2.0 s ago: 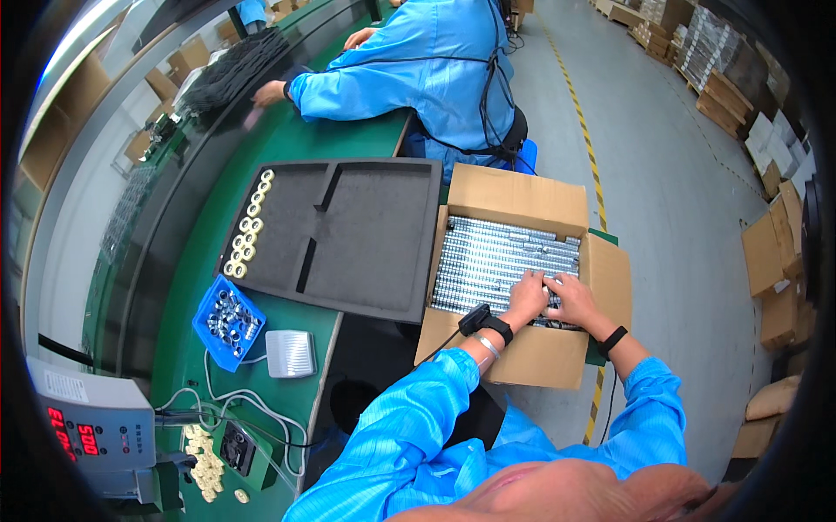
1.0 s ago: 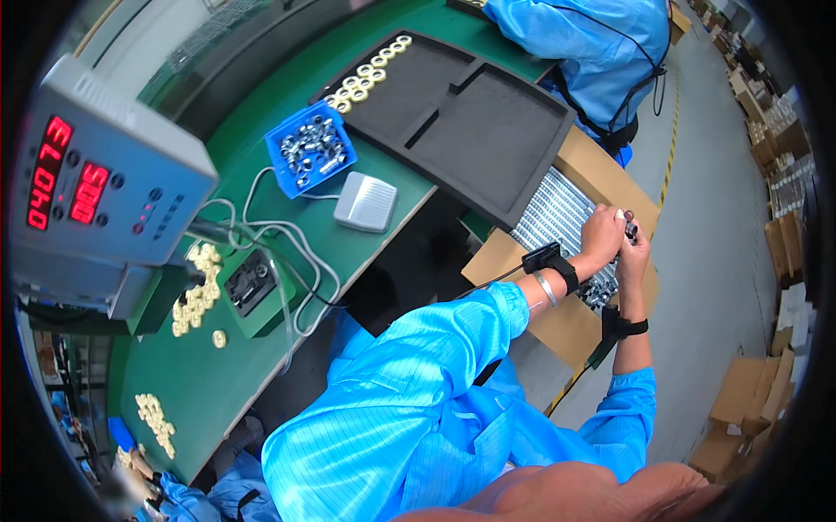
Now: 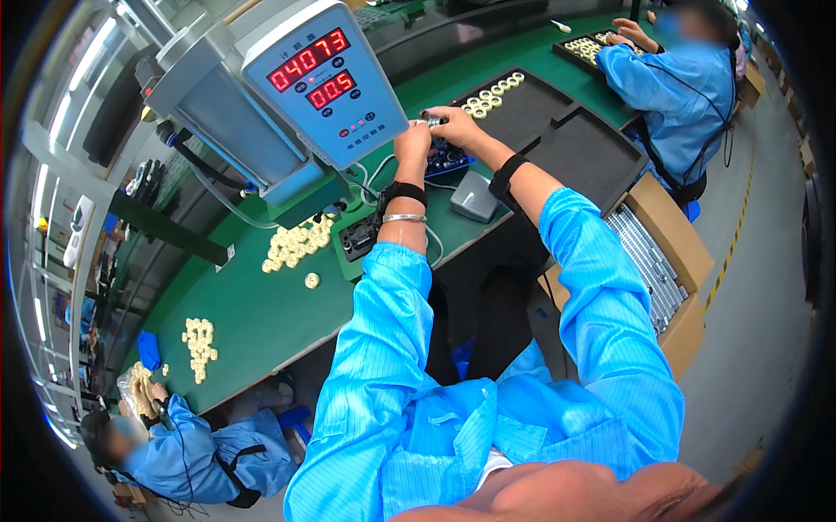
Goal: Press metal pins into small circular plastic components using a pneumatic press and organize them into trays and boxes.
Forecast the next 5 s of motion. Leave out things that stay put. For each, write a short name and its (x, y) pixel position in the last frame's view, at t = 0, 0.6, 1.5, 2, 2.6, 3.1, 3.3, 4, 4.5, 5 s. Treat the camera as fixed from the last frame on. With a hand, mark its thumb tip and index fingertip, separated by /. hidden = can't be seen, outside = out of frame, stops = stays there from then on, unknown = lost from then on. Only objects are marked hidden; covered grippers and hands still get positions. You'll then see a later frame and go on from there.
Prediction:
second handful of metal pins: hidden hidden hidden hidden hidden hidden (644, 290) (666, 297) (660, 300) (649, 299)
left hand: (423, 120)/(428, 124) (438, 143)/(433, 146) (430, 148)/(428, 146) (529, 166)/(543, 140) (629, 266)/(636, 245) (644, 268)/(645, 245) (645, 280)/(653, 263) (659, 294)/(668, 283) (646, 321)/(662, 295) (632, 327)/(650, 292)
right hand: (428, 129)/(420, 115) (454, 151)/(441, 142) (623, 218)/(624, 209) (621, 219)/(621, 214) (639, 266)/(637, 257) (641, 284)/(645, 270) (646, 299)/(649, 286) (667, 296)/(674, 288) (666, 298)/(677, 294) (658, 302)/(668, 292)

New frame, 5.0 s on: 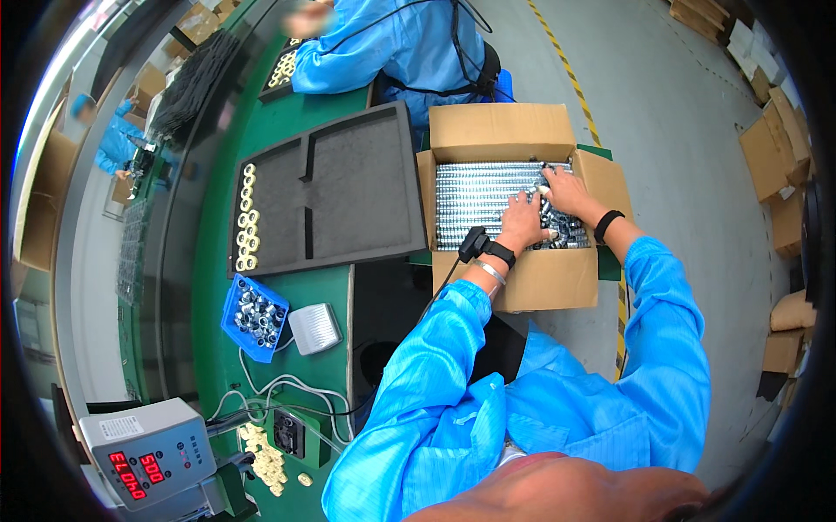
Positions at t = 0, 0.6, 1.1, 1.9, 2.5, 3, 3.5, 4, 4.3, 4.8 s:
second handful of metal pins: (541, 198) (548, 199) (536, 118) (230, 313) (249, 307) hidden hidden hidden hidden hidden
left hand: (550, 235)/(535, 193) (562, 206)/(550, 186) (545, 128)/(513, 98) (235, 297)/(213, 305) (264, 302)/(248, 310) (265, 290)/(241, 298) (268, 293)/(236, 305) (267, 302)/(238, 317) (321, 310)/(275, 310) (389, 435)/(372, 430)
right hand: (549, 190)/(549, 173) (546, 185)/(544, 189) (520, 96)/(510, 100) (216, 311)/(221, 312) (245, 307)/(241, 309) (233, 301)/(228, 297) (231, 299)/(229, 295) (238, 280)/(229, 276) (231, 187)/(226, 186) (293, 265)/(284, 264)

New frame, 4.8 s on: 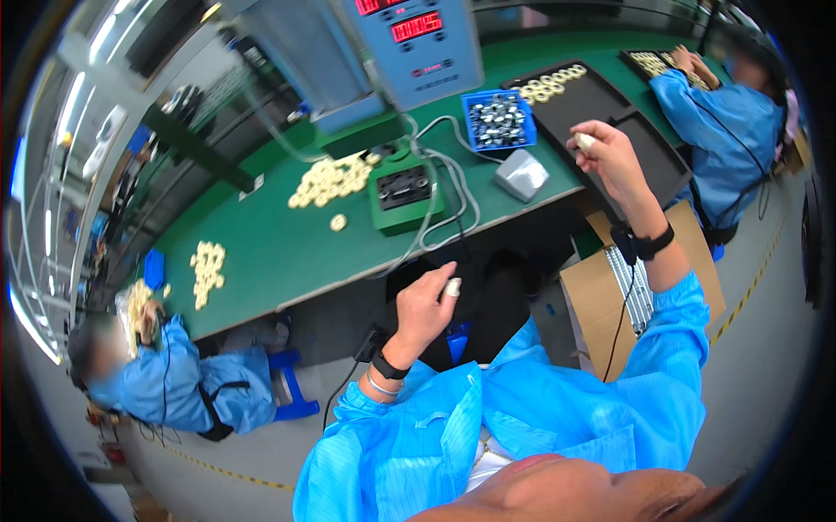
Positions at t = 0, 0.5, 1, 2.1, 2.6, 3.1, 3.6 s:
cream plastic ring: (338, 222) (338, 222) hidden (335, 226) (395, 185) (406, 181) (405, 181)
short metal pin: hidden hidden hidden (522, 113) (477, 164) (449, 174) (416, 163)
left hand: (454, 282)/(455, 263) (349, 262)/(333, 241) (358, 237)/(353, 217) (347, 230)/(336, 215) (400, 194)/(394, 170) (411, 186)/(411, 168) (400, 197)/(389, 169)
right hand: (581, 137)/(572, 129) (486, 108)/(503, 84) (536, 103)/(535, 91) (529, 110)/(528, 98) (488, 168)/(481, 154) (462, 177)/(452, 163) (427, 163)/(417, 155)

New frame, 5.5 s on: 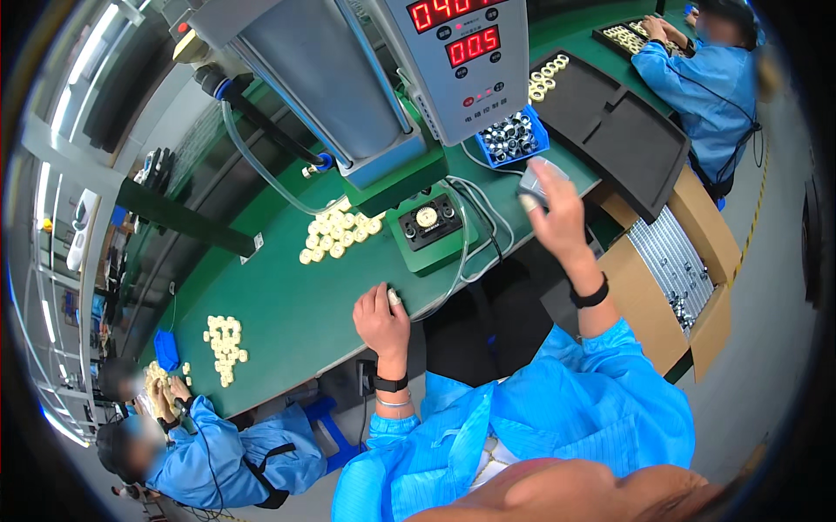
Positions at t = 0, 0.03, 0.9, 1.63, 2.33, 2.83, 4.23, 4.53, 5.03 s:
grey pedal switch: (543, 183) (544, 182) (526, 194) stops
cream plastic ring: (426, 217) (426, 217) (426, 217) (421, 204) (416, 192) (566, 66) hidden hidden hidden
left hand: (392, 296)/(383, 282) (392, 297)/(384, 283) (389, 295)/(383, 285) (392, 291)/(384, 281) (389, 293)/(383, 281) (385, 300)/(380, 286) (380, 238)/(374, 219) (370, 236)/(370, 222) (373, 242)/(369, 227)
right hand: (519, 206)/(521, 171) (532, 197)/(539, 161) (512, 212)/(514, 186) (541, 126)/(541, 112) (421, 205)/(412, 182) (569, 72)/(564, 64) (603, 160)/(609, 167) (579, 175)/(584, 165) (511, 158)/(505, 143)

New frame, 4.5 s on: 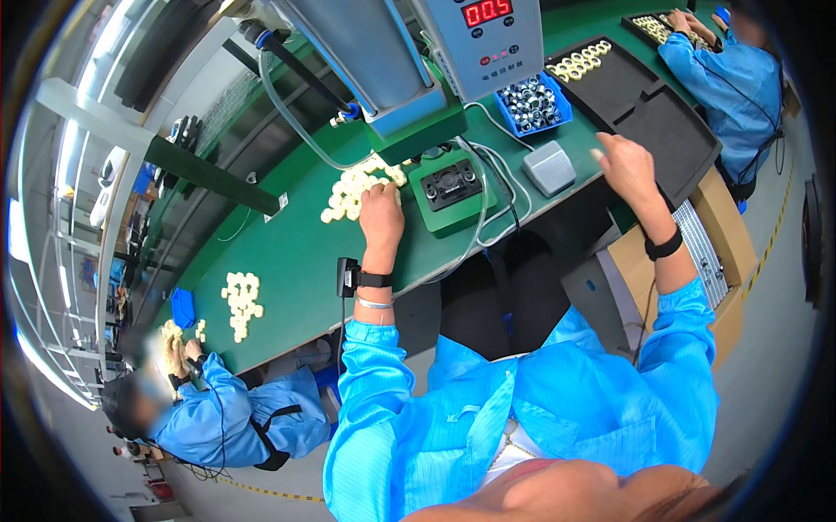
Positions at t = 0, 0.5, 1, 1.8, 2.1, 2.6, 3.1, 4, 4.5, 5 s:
cream plastic ring: hidden hidden (395, 203) (448, 180) stops
short metal pin: hidden hidden hidden (522, 104) (524, 100) (534, 90) (476, 148) hidden hidden hidden
left hand: (393, 201)/(393, 187) (395, 206)/(392, 192) (399, 211)/(397, 195) (447, 192)/(452, 172) (443, 207)/(435, 175) (407, 234)/(393, 213) (398, 202)/(393, 180) (393, 230)/(397, 204) stops
right hand: (598, 152)/(604, 142) (532, 130)/(526, 116) (532, 113)/(530, 110) (527, 110)/(525, 98) (530, 103)/(521, 95) (537, 92)/(529, 86) (486, 143)/(477, 133) (449, 162)/(437, 134) (504, 161)/(488, 128) (531, 175)/(527, 150)

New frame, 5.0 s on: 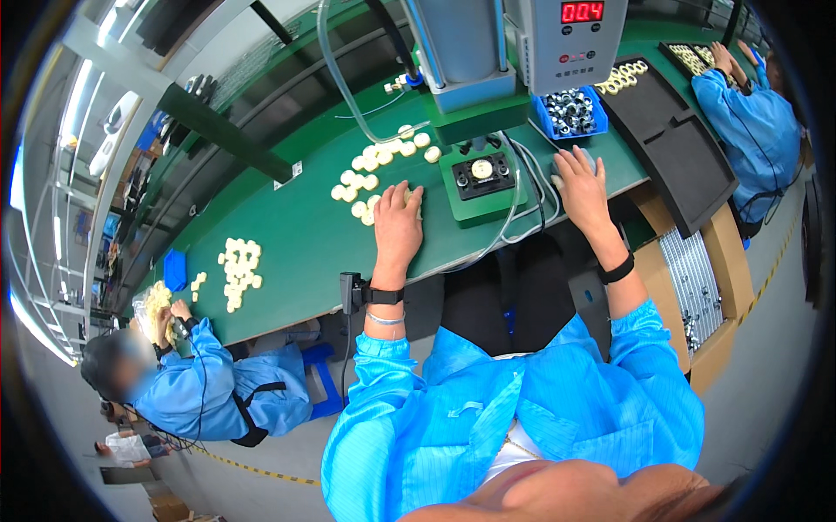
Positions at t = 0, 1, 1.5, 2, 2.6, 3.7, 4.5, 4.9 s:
cream plastic ring: (481, 168) (485, 153) (626, 89) hidden hidden hidden hidden hidden
cream plastic ring: hidden (424, 201) (420, 203) (420, 203) (420, 203) (423, 180) (476, 166) (481, 170)
short metal pin: hidden hidden hidden hidden hidden hidden (589, 119) (554, 137)
left hand: (409, 215)/(419, 187) (418, 206)/(417, 178) (422, 152)/(417, 141) (416, 163)/(415, 159) (417, 195)/(421, 177) (423, 191)/(424, 167) (475, 182)/(470, 157) (476, 187)/(476, 167)
right hand: (559, 179)/(558, 154) (483, 159)/(484, 140) (625, 95)/(627, 89) (619, 98)/(622, 95) (654, 183)/(657, 181) (585, 110)/(582, 94) (589, 121)/(588, 110) (556, 147)/(554, 127)

